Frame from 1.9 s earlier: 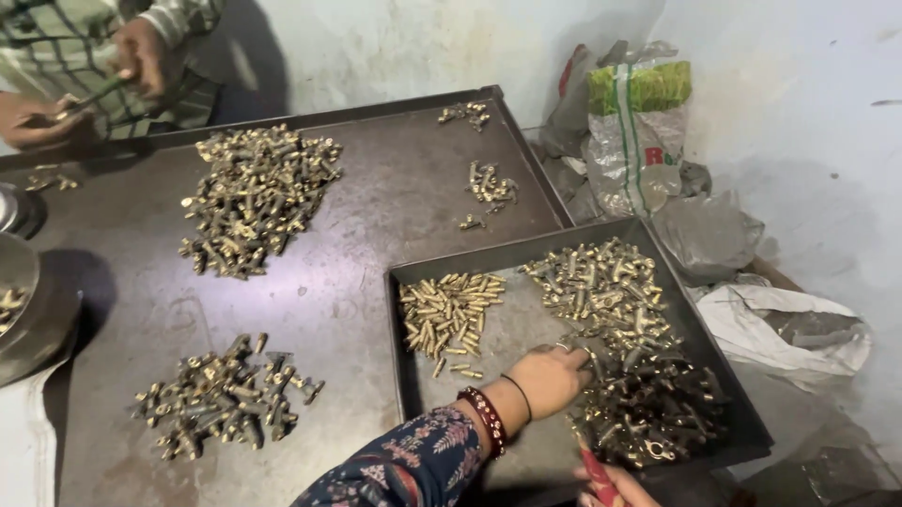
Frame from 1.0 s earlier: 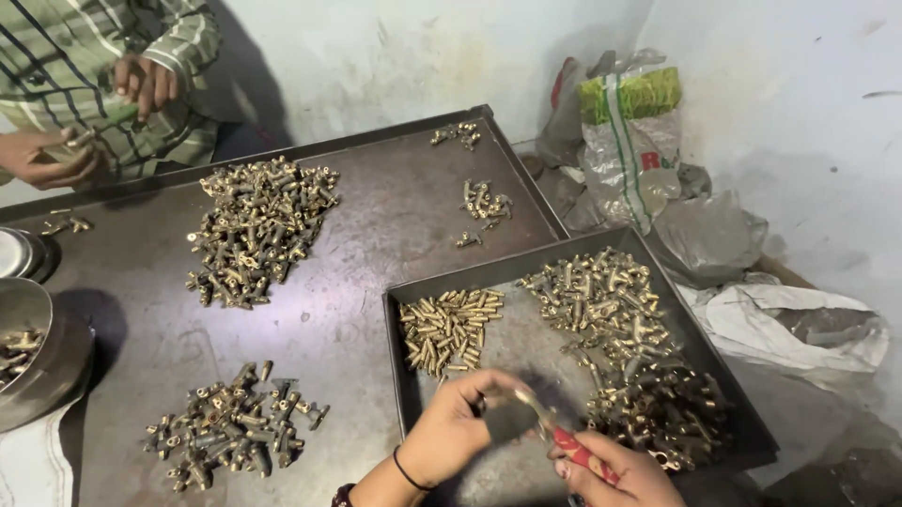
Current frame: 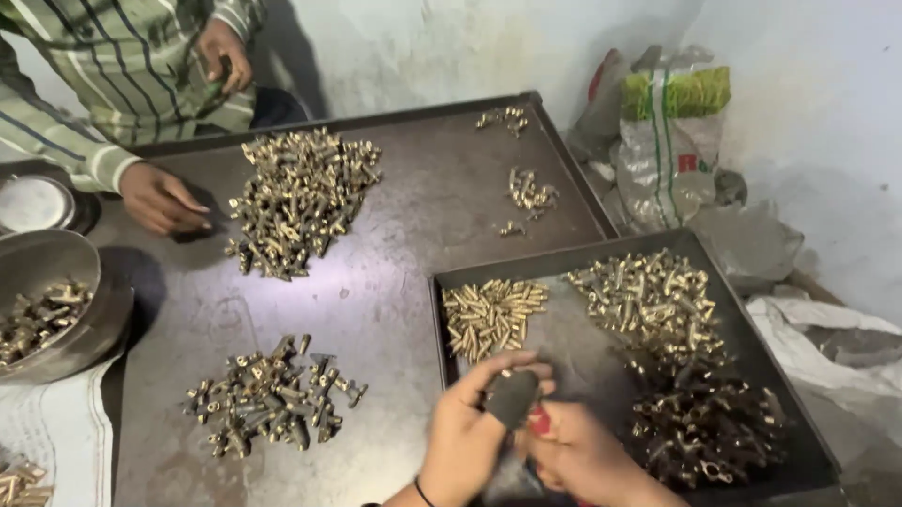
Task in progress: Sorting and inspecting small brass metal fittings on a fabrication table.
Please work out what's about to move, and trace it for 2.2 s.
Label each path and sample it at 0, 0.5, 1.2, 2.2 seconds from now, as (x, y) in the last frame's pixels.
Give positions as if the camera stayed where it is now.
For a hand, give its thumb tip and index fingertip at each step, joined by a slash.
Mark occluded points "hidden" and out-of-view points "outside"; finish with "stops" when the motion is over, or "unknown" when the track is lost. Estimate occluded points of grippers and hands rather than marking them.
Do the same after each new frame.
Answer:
red-handled screwdriver: (538, 420) (497, 384) (542, 442) (536, 422)
dark brass valve fitting: (510, 380) (450, 384) (502, 384) (486, 449)
left hand: (516, 379)/(529, 351) (446, 373)/(455, 363) (500, 400)/(511, 400) (491, 406)/(501, 381)
right hand: (515, 435)/(520, 443) (510, 388)/(516, 378) (519, 421)/(526, 392) (513, 429)/(506, 413)

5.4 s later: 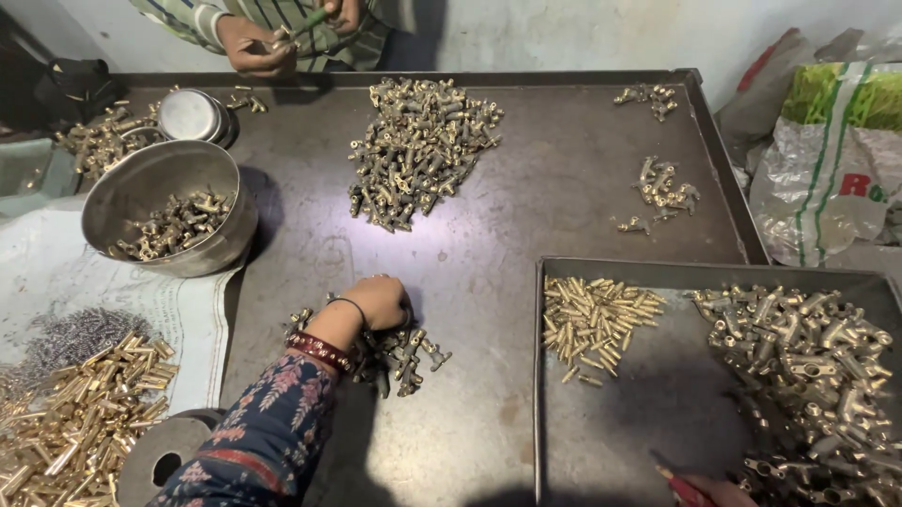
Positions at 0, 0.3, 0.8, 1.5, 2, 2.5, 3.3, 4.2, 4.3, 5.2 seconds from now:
red-handled screwdriver: (686, 489) (686, 486) (693, 490) (828, 491) outside (760, 470) outside (638, 386) (644, 401) (722, 418)
dark brass valve fitting: hidden hidden hidden hidden hidden (795, 422) outside (560, 410) (574, 423) (600, 440)
left hand: (403, 316)/(404, 310) (400, 331)/(406, 321) (378, 323)/(399, 308) (525, 341)/(548, 313) (772, 397)/(777, 394) (770, 405)/(777, 397) (822, 456)/(855, 467) (574, 381)/(581, 381) (590, 391)/(591, 388) (642, 452)/(633, 442)
right hand: (682, 474)/(678, 489) (685, 472)/(675, 484) (685, 474)/(681, 490) (793, 473)/(800, 449) (776, 500)/(784, 478) (738, 488)/(731, 464) (663, 496)/(655, 453) (625, 395)/(633, 380) (626, 402)/(632, 382) (690, 425)/(676, 422)

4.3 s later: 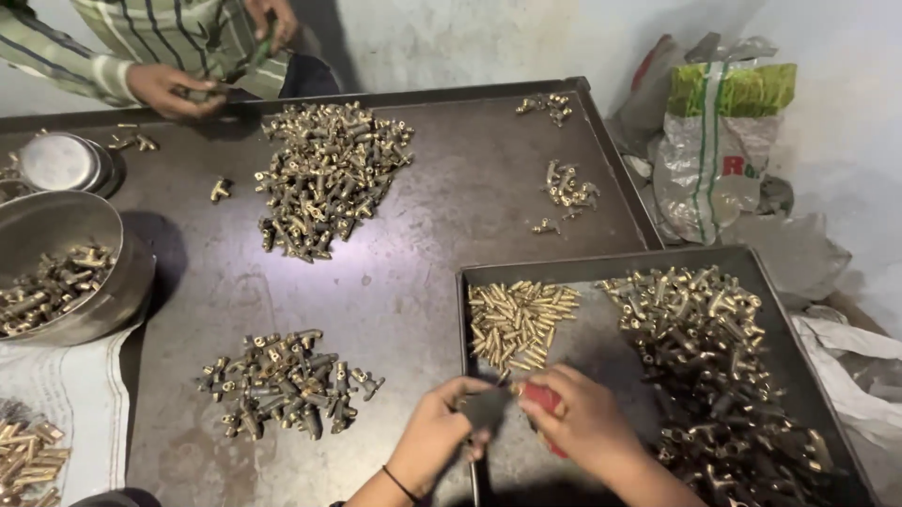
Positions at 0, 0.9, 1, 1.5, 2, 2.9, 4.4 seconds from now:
red-handled screwdriver: (541, 401) (608, 406) (621, 406) (570, 447) (553, 454) (623, 390) (536, 456)
dark brass valve fitting: (476, 437) (491, 452) (464, 437) (489, 444) (509, 455) hidden hidden
dark brass valve fitting: hidden hidden hidden (622, 409) (622, 409) hidden (515, 416)
small brass pin: hidden (546, 443) (522, 431) (522, 448) hidden hidden hidden
left hand: (488, 402)/(492, 397) (528, 457)/(522, 447) (501, 437)/(501, 435) (496, 405)/(513, 392) (508, 414)/(533, 402) (348, 357)/(353, 323) (524, 341)/(542, 356)
right hand: (525, 406)/(530, 384) (582, 417)/(572, 416) (598, 410)/(584, 403) (540, 462)/(531, 448) (522, 454)/(537, 428) (629, 414)/(629, 382) (510, 467)/(514, 472)

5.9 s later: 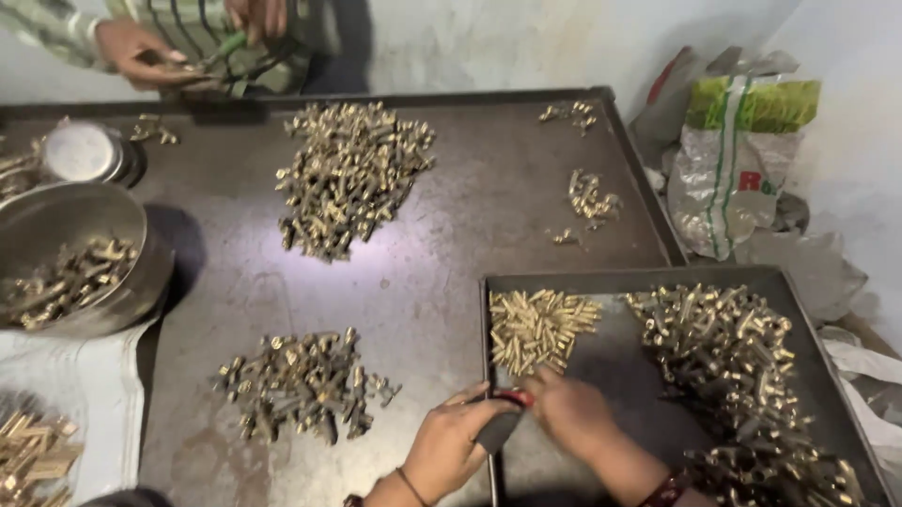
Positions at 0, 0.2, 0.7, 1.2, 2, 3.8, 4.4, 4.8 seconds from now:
red-handled screwdriver: (516, 399) (511, 388) (574, 417) (554, 456) (571, 442) hidden hidden hidden
dark brass valve fitting: hidden (470, 386) (500, 426) (522, 464) (494, 432) hidden hidden hidden
left hand: (503, 421)/(509, 401) (462, 376)/(471, 351) (531, 430)/(540, 410) (518, 437)/(522, 441) (504, 389)/(512, 371) (583, 433)/(602, 407) (637, 390)/(612, 384) (612, 402)/(625, 379)
right hand: (522, 404)/(515, 384) (523, 399)/(522, 380) (562, 413)/(553, 400) (539, 464)/(541, 444) (546, 456)/(539, 436) unknown

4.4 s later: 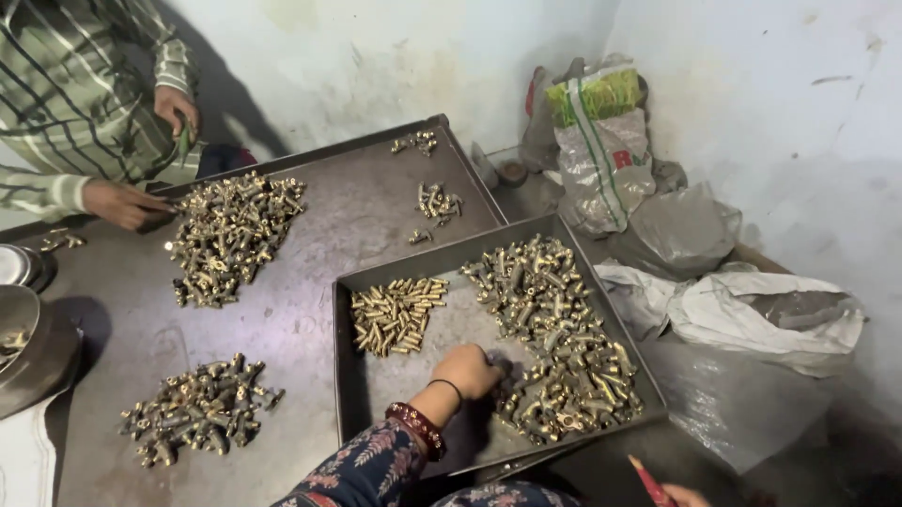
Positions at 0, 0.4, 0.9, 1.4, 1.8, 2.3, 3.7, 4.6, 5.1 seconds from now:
red-handled screwdriver: hidden hidden (600, 456) (542, 435) (545, 428) (526, 445) (503, 455) (477, 444) (456, 479)
dark brass valve fitting: hidden (497, 373) (409, 398) (388, 453) (385, 458) (378, 462) (397, 462) (387, 442) (406, 446)
left hand: (500, 375)/(486, 376) (484, 392)/(495, 369) (398, 429)/(408, 406) (384, 487)/(378, 451) (384, 491)/(375, 460) (374, 485)/(386, 446) outside/(382, 460) (388, 460)/(400, 436) (399, 383)/(420, 369)

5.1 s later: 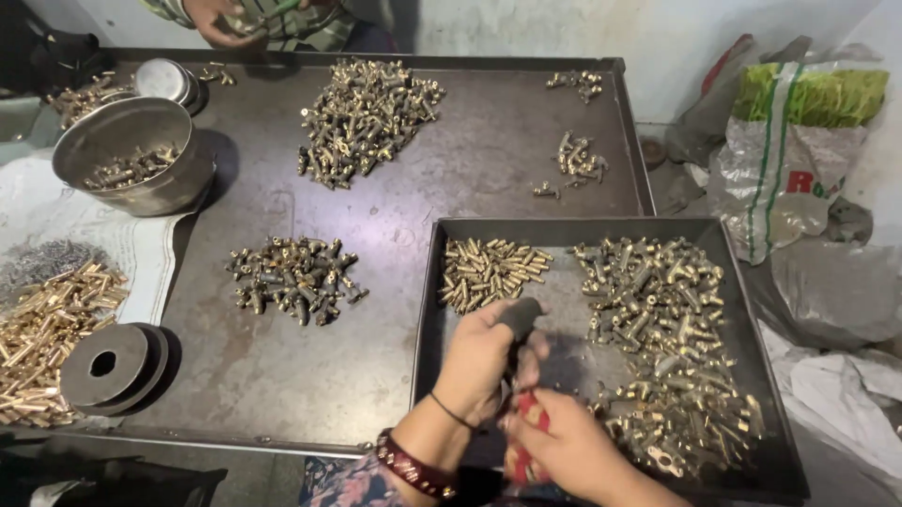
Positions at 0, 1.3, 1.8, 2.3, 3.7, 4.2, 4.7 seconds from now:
red-handled screwdriver: (528, 422) (563, 392) (548, 387) (550, 420) (592, 409) (696, 394) (670, 398)
dark brass valve fitting: (513, 377) hidden (352, 353) (352, 353) (352, 353) (422, 351) (455, 347)
dark brass valve fitting: hidden hidden hidden (513, 387) hidden (494, 376) (494, 376)
left hand: (522, 315)/(546, 311) (412, 361)/(418, 338) (524, 387)/(538, 368) (488, 382)/(507, 361) (447, 388)/(460, 363) (419, 371)/(425, 336) (586, 419)/(583, 395)
right hand: (519, 417)/(531, 415) (575, 401)/(577, 396) (542, 403)/(551, 378) (531, 428)/(537, 406) (566, 416)/(557, 414) (663, 396)/(657, 383) (652, 401)/(653, 383)

